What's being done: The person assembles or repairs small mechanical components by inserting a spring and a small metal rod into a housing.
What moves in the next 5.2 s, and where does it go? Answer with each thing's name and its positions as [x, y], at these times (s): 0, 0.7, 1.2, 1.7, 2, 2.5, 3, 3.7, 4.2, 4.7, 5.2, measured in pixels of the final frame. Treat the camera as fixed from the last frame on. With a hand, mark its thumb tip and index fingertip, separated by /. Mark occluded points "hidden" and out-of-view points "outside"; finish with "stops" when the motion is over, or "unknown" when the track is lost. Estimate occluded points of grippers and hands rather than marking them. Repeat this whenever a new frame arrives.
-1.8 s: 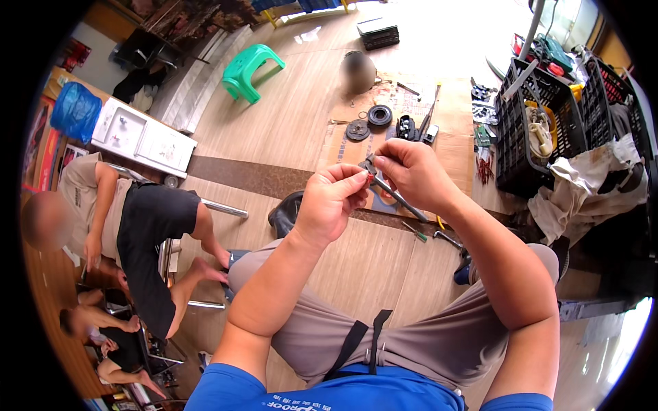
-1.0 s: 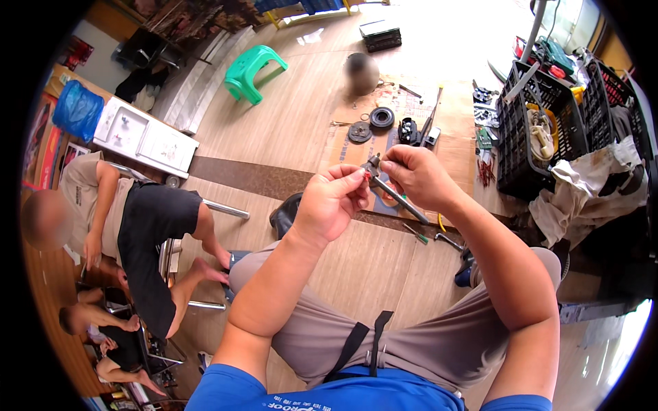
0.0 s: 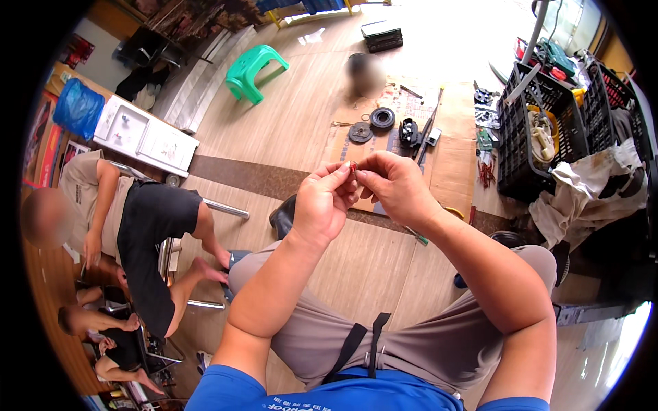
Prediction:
small red and metal component: [353, 167] [351, 166] [353, 169] [354, 170] [359, 171] [370, 179] [373, 187] [355, 178] [352, 171] [369, 181] [369, 182]
left hand: [339, 167]/[345, 165] [338, 166]/[345, 163] [345, 166]/[348, 165] [343, 168]/[348, 166] [351, 167]/[353, 167] [367, 175]/[368, 177] [369, 187]/[371, 188] [345, 174]/[352, 172] [341, 170]/[348, 169] [363, 179]/[365, 180] [357, 178]/[363, 178]
right hand: [359, 172]/[357, 173] [362, 172]/[360, 177] [359, 183]/[360, 182] [368, 185]/[370, 185] [364, 184]/[367, 188] [378, 170]/[378, 173] [391, 168]/[393, 166] [385, 175]/[366, 162] [362, 188]/[363, 184] [375, 175]/[380, 176] [376, 172]/[377, 176]

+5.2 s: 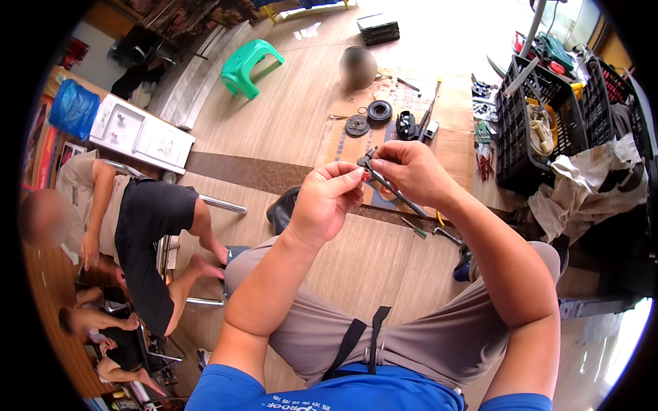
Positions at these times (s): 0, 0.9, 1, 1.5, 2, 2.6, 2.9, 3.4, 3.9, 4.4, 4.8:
small red and metal component: [366, 175] [344, 159] [349, 159] [349, 160] [369, 175] [369, 178] [372, 182] [345, 159] [347, 161] [354, 161] [363, 170]
left hand: [354, 171]/[360, 170] [335, 156]/[339, 157] [339, 158]/[343, 158] [339, 160]/[343, 159] [365, 173]/[366, 174] [362, 176]/[365, 178] [367, 180]/[371, 180] [335, 160]/[341, 159] [337, 159]/[340, 157] [343, 161]/[346, 160] [360, 168]/[362, 168]
right hand: [373, 164]/[375, 168] [360, 168]/[350, 150] [353, 169]/[344, 157] [355, 174]/[355, 172] [374, 165]/[379, 163] [373, 166]/[377, 164] [376, 165]/[380, 164] [365, 170]/[364, 180] [371, 164]/[366, 150] [358, 173]/[359, 173] [372, 167]/[376, 165]

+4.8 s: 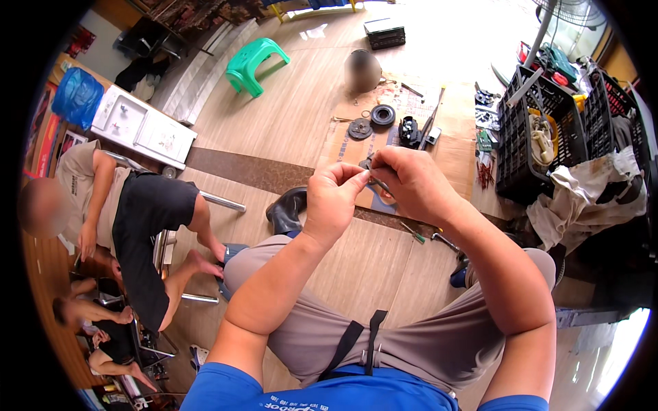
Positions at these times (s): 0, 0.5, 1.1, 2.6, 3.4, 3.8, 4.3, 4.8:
small red and metal component: [368, 174] [375, 181] [375, 186] [365, 172] [375, 178] [377, 179] [354, 159] [353, 162]
left hand: [365, 171]/[366, 171] [367, 177]/[370, 179] [369, 183]/[370, 181] [361, 169]/[362, 171] [371, 175]/[370, 175] [369, 176]/[372, 176] [344, 159]/[352, 161] [340, 162]/[346, 162]
right hand: [377, 171]/[381, 169] [381, 165]/[384, 164] [380, 168]/[384, 165] [378, 178]/[387, 179] [381, 169]/[388, 168] [384, 164]/[389, 165] [378, 165]/[378, 168] [376, 190]/[375, 185]

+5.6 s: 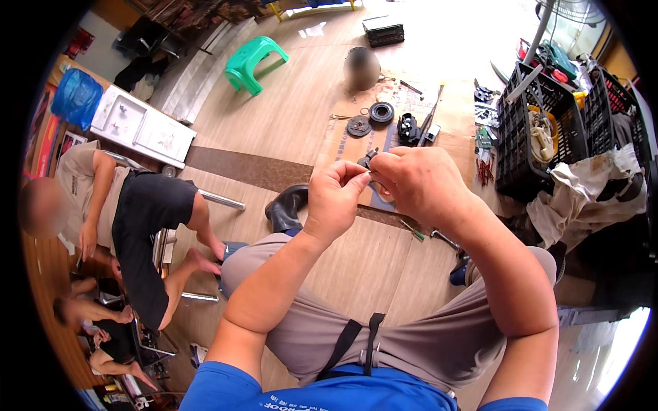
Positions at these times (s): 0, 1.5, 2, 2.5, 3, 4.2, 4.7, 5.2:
small red and metal component: [369, 175] [348, 162] [350, 161] [360, 170] [374, 183] [343, 158] [351, 161] [354, 163]
left hand: [366, 173]/[366, 172] [335, 160]/[341, 160] [340, 160]/[345, 159] [357, 168]/[358, 167] [370, 181]/[372, 180] [334, 157]/[337, 157] [340, 160]/[343, 159] [344, 162]/[348, 161]
right hand: [390, 179]/[391, 176] [385, 161]/[374, 141] [358, 172]/[356, 175] [368, 172]/[371, 173] [381, 164]/[384, 164] [363, 193]/[367, 192] [375, 165]/[371, 149] [363, 177]/[362, 175]

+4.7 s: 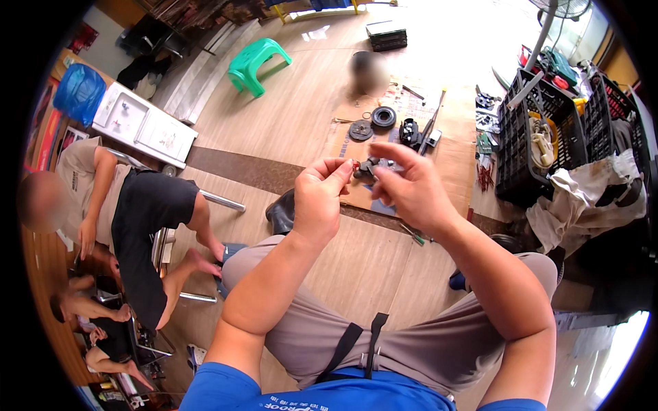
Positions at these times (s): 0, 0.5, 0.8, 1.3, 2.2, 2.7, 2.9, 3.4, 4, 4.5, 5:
small red and metal component: [356, 164] [359, 166] [357, 167] [377, 179] [380, 187] [367, 172] [369, 171] [369, 172] [379, 184] [361, 168] [363, 170]
left hand: [345, 163]/[348, 162] [349, 165]/[353, 164] [350, 165]/[353, 165] [370, 179]/[371, 178] [376, 187]/[378, 187] [364, 173]/[366, 174] [363, 173]/[365, 170] [363, 173]/[364, 171] [373, 183]/[372, 182] [352, 166]/[358, 168] [353, 169]/[358, 169]
right hand: [380, 168]/[376, 152] [368, 180]/[367, 178] [366, 182]/[369, 183] [391, 178]/[390, 174] [389, 174]/[392, 171] [399, 174]/[395, 172] [413, 163]/[402, 146] [381, 177]/[387, 178] [386, 171]/[389, 174] [378, 174]/[378, 180] [383, 163]/[385, 167]

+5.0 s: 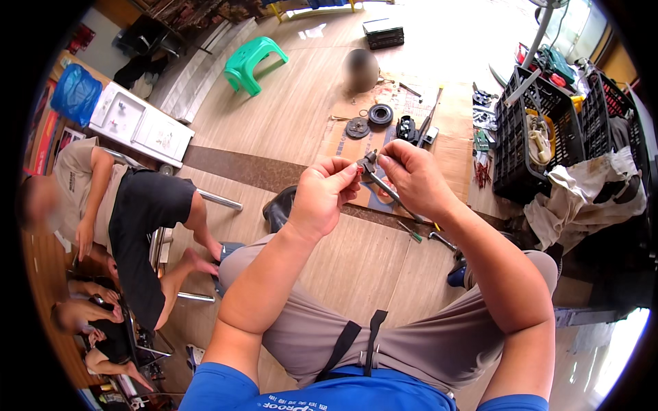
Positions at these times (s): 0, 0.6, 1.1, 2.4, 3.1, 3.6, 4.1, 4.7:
small red and metal component: [359, 166] [357, 166] [359, 165] [363, 165] [366, 167] [364, 167] [384, 182] [372, 171]
left hand: [349, 165]/[354, 166] [347, 164]/[354, 164] [348, 162]/[360, 160] [356, 164]/[356, 162] [359, 167]/[361, 162] [361, 169]/[359, 160] [378, 185]/[380, 175] [368, 176]/[372, 168]
right hand: [379, 160]/[381, 164] [379, 165]/[380, 165] [373, 171]/[375, 171] [373, 180]/[375, 179] [376, 179]/[379, 179] [377, 179]/[381, 176] [383, 172]/[391, 171] [379, 164]/[379, 167]

